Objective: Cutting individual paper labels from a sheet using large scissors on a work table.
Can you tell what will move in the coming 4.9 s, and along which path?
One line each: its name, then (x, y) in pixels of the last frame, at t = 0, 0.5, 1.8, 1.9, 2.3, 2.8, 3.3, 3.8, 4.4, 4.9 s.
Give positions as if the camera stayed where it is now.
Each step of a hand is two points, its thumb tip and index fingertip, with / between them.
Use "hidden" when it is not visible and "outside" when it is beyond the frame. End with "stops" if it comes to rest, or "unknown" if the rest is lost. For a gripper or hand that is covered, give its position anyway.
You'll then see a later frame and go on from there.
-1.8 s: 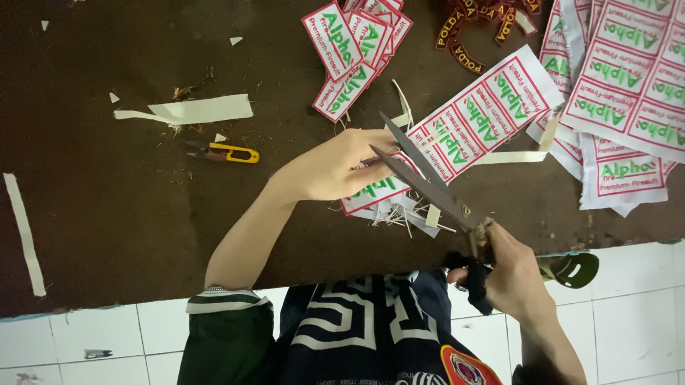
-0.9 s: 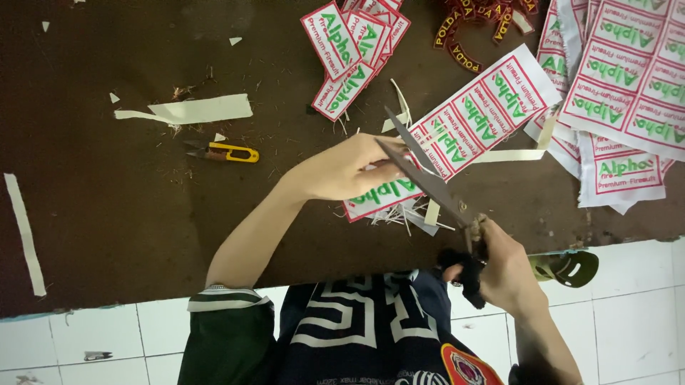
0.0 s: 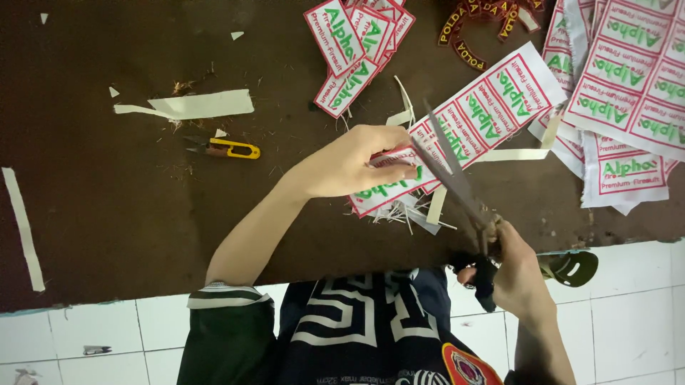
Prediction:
large black-handled scissors: (473, 214) (465, 213) (464, 214) (460, 213) (462, 210) (466, 214) (476, 209) (473, 209) (457, 225) (472, 207)
single Alpha label: (390, 182) (391, 181) (398, 163) (396, 156) (367, 81) (368, 35) (363, 27) stops
strip of Alpha labels: (482, 113) (482, 113) (482, 113) (482, 113) (482, 113) (482, 113) (482, 113) (497, 105) (485, 95) (481, 89)
left hand: (416, 170)/(417, 168) (409, 171)/(432, 173) (401, 129)/(389, 150) (396, 123)/(386, 146) (360, 54)/(357, 81) (367, 74)/(373, 54) (440, 134)/(408, 114) (444, 103)/(437, 111) (427, 98)/(433, 101) (425, 102)/(434, 83)
right hand: (471, 269)/(476, 225) (460, 274)/(479, 241) (475, 281)/(455, 269) (474, 281)/(449, 266) (471, 269)/(454, 262) (469, 263)/(451, 258) (473, 258)/(460, 255) (474, 261)/(462, 259) (485, 287)/(451, 279) (466, 254)/(457, 260)

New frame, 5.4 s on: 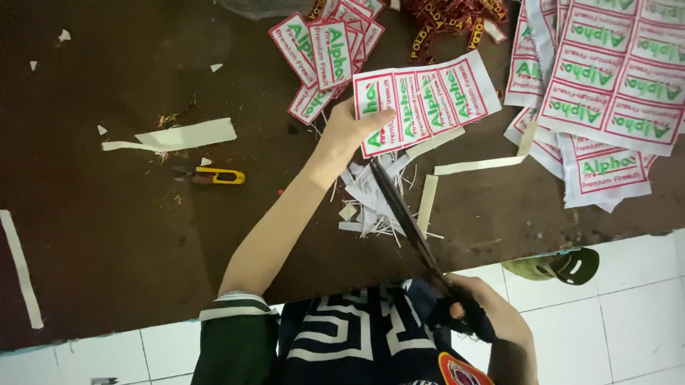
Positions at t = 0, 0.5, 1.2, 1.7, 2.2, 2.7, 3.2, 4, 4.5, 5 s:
large black-handled scissors: (425, 255) (434, 248) (430, 222) (429, 218) (425, 216) (423, 214) (421, 214) (421, 214) (423, 209) (417, 211)
strip of Alpha labels: (426, 104) (408, 98) (416, 119) (414, 118) (412, 118) (411, 114) (411, 116) (413, 119) (419, 126) (417, 126)
left hand: (394, 114)/(394, 101) (398, 123)/(393, 99) (405, 143)/(412, 127) (405, 145)/(409, 129) (403, 144)/(410, 132) (403, 146)/(406, 126) (398, 137)/(400, 132) (405, 136)/(386, 154) (409, 144)/(411, 138) (405, 129)/(401, 135)
right hand: (459, 309)/(430, 305) (474, 304)/(435, 302) (455, 289)/(434, 251) (458, 291)/(414, 267) (423, 291)/(411, 252) (419, 290)/(415, 261) (432, 290)/(409, 247) (428, 278)/(410, 249) (421, 277)/(411, 257) (426, 276)/(419, 269)

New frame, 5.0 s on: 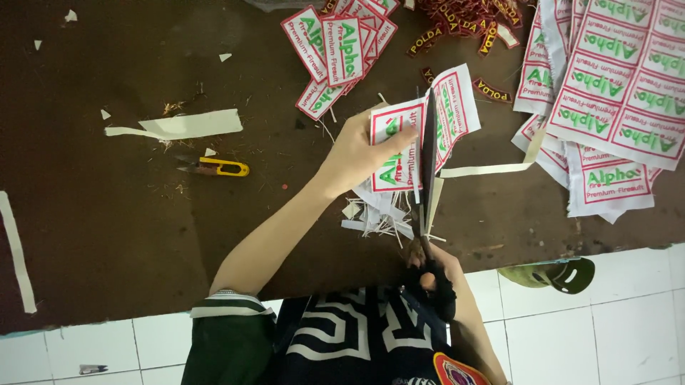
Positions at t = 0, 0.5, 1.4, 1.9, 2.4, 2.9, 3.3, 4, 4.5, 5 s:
large black-handled scissors: (423, 214) (427, 214) (424, 213) (421, 210) (422, 210) (420, 208) (419, 208) (419, 206) (424, 220) (423, 236)
strip of Alpha labels: (427, 128) (432, 139) (441, 135) (440, 133) (440, 134) (444, 135) (443, 140) (452, 138) (435, 130) (435, 130)
single Alpha label: hidden hidden hidden hidden hidden hidden hidden (393, 155) (372, 142) (364, 165)
left hand: (416, 130)/(411, 136) (419, 148)/(411, 148) (416, 144)/(414, 142) (415, 139)/(407, 141) (417, 143)/(410, 146) (415, 142)/(411, 146) (416, 143)/(413, 147) (417, 143)/(413, 146) (383, 133)/(381, 129) (382, 147)/(367, 152)
right hand: (430, 279)/(420, 272) (424, 272)/(413, 261) (417, 276)/(408, 252) (419, 275)/(405, 256) (425, 283)/(412, 246) (410, 274)/(404, 260) (411, 265)/(405, 262) (410, 260)/(404, 260) (431, 279)/(426, 266) (444, 301)/(426, 261)

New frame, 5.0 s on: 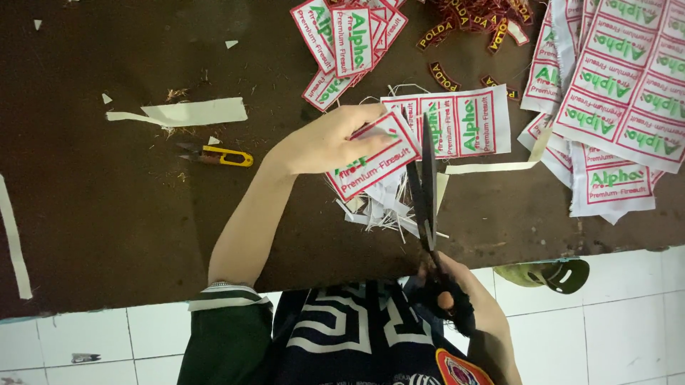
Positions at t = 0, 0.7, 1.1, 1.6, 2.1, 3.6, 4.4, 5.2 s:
large black-handled scissors: (428, 230) (417, 228) (416, 226) (417, 230) (417, 230) (412, 224) (443, 218) (438, 217)
single Alpha label: (374, 156) (358, 167) (357, 166) (357, 168) (358, 170) (358, 168) (410, 137) (402, 134)
left hand: (393, 138)/(377, 143) (381, 156)/(387, 154) (379, 154)/(388, 150) (380, 156)/(372, 158) (384, 159)/(368, 159) (384, 155)/(368, 155) (433, 191)/(428, 167) (418, 132)/(415, 173)
right hand: (449, 295)/(429, 256) (439, 293)/(421, 285) (434, 294)/(423, 286) (439, 296)/(421, 286) (438, 296)/(420, 285) (419, 282)/(416, 285) (438, 272)/(429, 275) (426, 267)/(438, 275)

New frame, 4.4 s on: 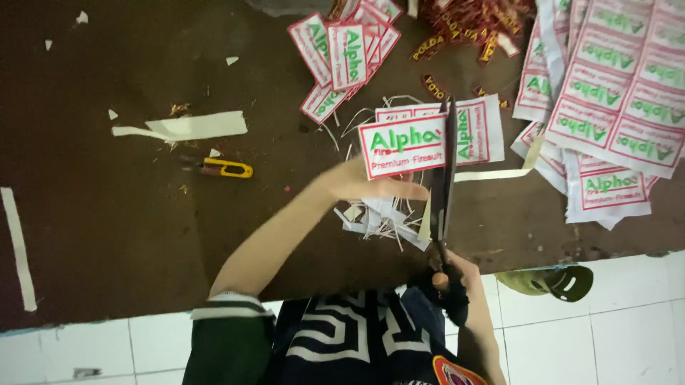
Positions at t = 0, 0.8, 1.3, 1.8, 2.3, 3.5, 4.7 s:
large black-handled scissors: (439, 225) (434, 224) (435, 240) (423, 238) (421, 240) (431, 231) (426, 223)
single Alpha label: (404, 147) (396, 144) (383, 104) (395, 132) (394, 132) (402, 136) (402, 137)
left hand: (426, 198)/(423, 175) (411, 142)/(409, 181) (399, 123)/(395, 134) (411, 149)/(398, 162) (406, 152)/(382, 162) (418, 163)/(407, 166) (418, 164)/(411, 166)
right hand: (434, 278)/(426, 281) (423, 274)/(436, 282) (451, 309)/(419, 287) (434, 302)/(410, 289) (416, 312)/(426, 244) (432, 267)/(418, 251) (432, 291)/(408, 255)

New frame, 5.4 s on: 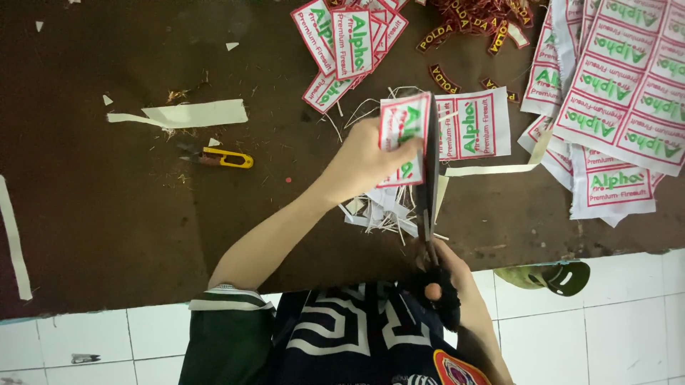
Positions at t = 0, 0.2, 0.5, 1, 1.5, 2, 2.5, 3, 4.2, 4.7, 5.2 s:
large black-handled scissors: (428, 219) (433, 217) (435, 214) (433, 212) (432, 212) (437, 214) (473, 231) (451, 226) (446, 221) (446, 221) (445, 216)
single Alpha label: (404, 140) (412, 152) (411, 152) (411, 150) (413, 156) (404, 151) (381, 159) (379, 179) (377, 183) (377, 181) (381, 186)
left hand: (418, 142)/(408, 159) (426, 154)/(397, 164) (428, 152)/(400, 165) (429, 151)/(414, 165) (432, 136)/(419, 144) (421, 128)/(417, 120) (397, 138)/(402, 135) (395, 172)/(389, 175) (394, 175)/(403, 183) (399, 173)/(409, 180) (406, 172)/(414, 184)
right hand: (437, 290)/(408, 242) (440, 291)/(412, 238) (429, 287)/(411, 247) (429, 277)/(412, 246) (419, 270)/(413, 251) (435, 285)/(413, 249) (448, 301)/(471, 238) (436, 297)/(471, 233) (434, 292)/(472, 231) (432, 288)/(461, 231) (427, 286)/(463, 226)

